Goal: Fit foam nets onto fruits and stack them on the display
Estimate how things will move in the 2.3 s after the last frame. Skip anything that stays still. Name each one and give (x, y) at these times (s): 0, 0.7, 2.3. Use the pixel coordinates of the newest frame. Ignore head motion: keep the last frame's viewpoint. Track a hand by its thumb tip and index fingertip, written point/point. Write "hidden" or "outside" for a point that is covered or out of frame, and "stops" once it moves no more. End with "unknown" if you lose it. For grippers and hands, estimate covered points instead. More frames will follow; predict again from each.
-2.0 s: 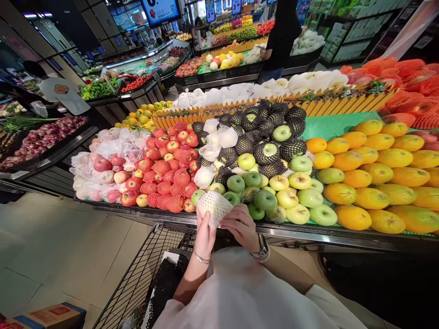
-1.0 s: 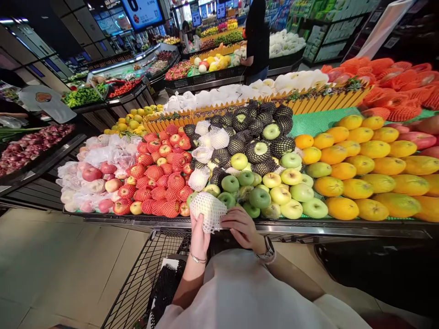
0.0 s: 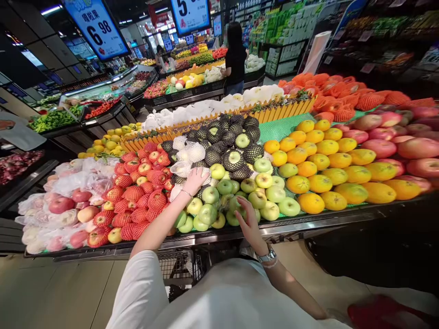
left hand: (199, 184)/(208, 173) (130, 254)/(125, 249) (152, 256)/(155, 265)
right hand: (237, 211)/(236, 199) (218, 221)/(211, 219) (197, 243)/(192, 245)

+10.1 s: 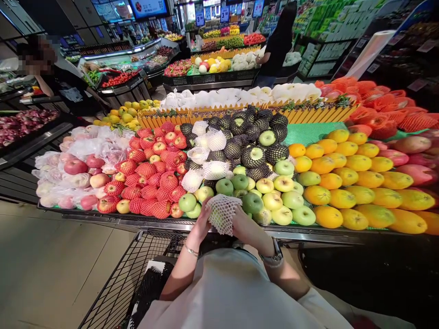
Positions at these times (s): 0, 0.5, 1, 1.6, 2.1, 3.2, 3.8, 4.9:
white foam net: (224, 213) (219, 211) (222, 211) (221, 212) (228, 217) (219, 209) (214, 210) (241, 162)
green apple: (219, 211) (221, 211) (220, 210) (219, 211) (226, 216) (219, 209) (217, 211) (240, 162)
left hand: (211, 206)/(212, 198) (203, 203)/(211, 199) (214, 209)/(208, 198) (215, 214)/(199, 196) (213, 204)/(215, 200) (212, 221)/(210, 198) (206, 208)/(207, 199) (131, 237)/(132, 232)
right hand: (227, 222)/(214, 212) (224, 219)/(219, 206) (224, 221)/(218, 203) (219, 225)/(224, 197) (225, 230)/(231, 199) (222, 218)/(228, 194) (212, 226)/(222, 191) (235, 171)/(243, 154)

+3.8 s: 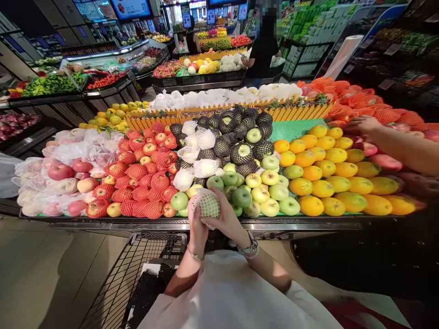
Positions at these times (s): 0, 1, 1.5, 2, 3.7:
white foam net: (204, 207) (230, 159) (228, 161) stops
green apple: (207, 207) (230, 159) (227, 161) stops
black foam net: hidden hidden hidden (132, 293) (244, 218)
left hand: (196, 204)/(197, 195) (122, 239)/(124, 234) (125, 325)/(125, 328) (127, 286)/(127, 293) (236, 240)/(245, 216)
right hand: (202, 220)/(211, 187) (225, 168)/(231, 152) unknown

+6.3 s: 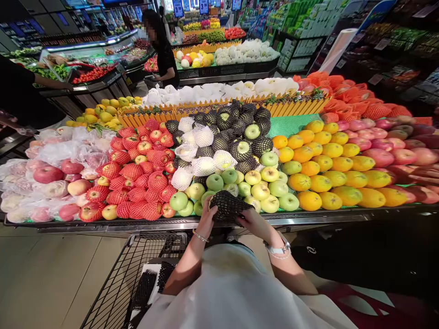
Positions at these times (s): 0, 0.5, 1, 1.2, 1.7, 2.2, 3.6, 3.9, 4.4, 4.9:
black foam net: (227, 206) (226, 207) (226, 202) (226, 203) (226, 203) (223, 197) (239, 208) (249, 209) (247, 192) (243, 201)
green apple: (219, 204) (224, 206) (224, 202) (225, 203) (226, 203) (224, 197) (239, 208) (249, 209) (247, 192) (243, 201)
left hand: (217, 205)/(214, 196) (223, 210)/(220, 201) (218, 203)/(212, 194) (220, 202)/(215, 193) (223, 204)/(218, 193) (203, 194)/(215, 190) (241, 222)/(235, 196) (252, 219)/(250, 204) (207, 223)/(204, 213) (134, 314)/(135, 306)
right hand: (232, 214)/(230, 213) (235, 214)/(225, 199) (236, 213)/(231, 200) (238, 215)/(231, 202) (239, 211)/(237, 209) (228, 219)/(241, 179) (256, 206)/(242, 192) (263, 206)/(246, 201) (241, 195)/(253, 184) (235, 209)/(248, 190)

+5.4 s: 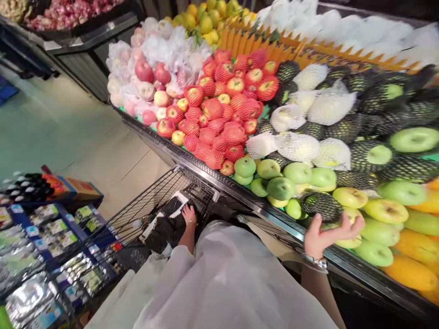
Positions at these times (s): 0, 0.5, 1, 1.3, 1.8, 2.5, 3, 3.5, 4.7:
black foam net: hidden (196, 191) (297, 221) (302, 221) (298, 226) (324, 217) (323, 209) (306, 206) (306, 199)
green apple: (281, 188) (281, 188) (281, 188) (281, 188) (281, 188) (285, 184) (286, 183) (284, 178) (295, 189)
left hand: (197, 212)/(197, 209) (195, 184)/(196, 183) (284, 201)/(297, 199) (288, 203)/(306, 197) (293, 214)/(308, 206) (288, 195)/(291, 176) (295, 187)/(290, 170) (279, 166)/(286, 169) (294, 182)/(293, 175)
right hand: (315, 215)/(344, 212) (352, 229)/(347, 223) (323, 235)/(311, 232) (323, 233)/(318, 247) (310, 233)/(309, 245) (318, 224)/(323, 214) (315, 216)/(322, 205) (302, 207)/(294, 201) (307, 213)/(299, 208)

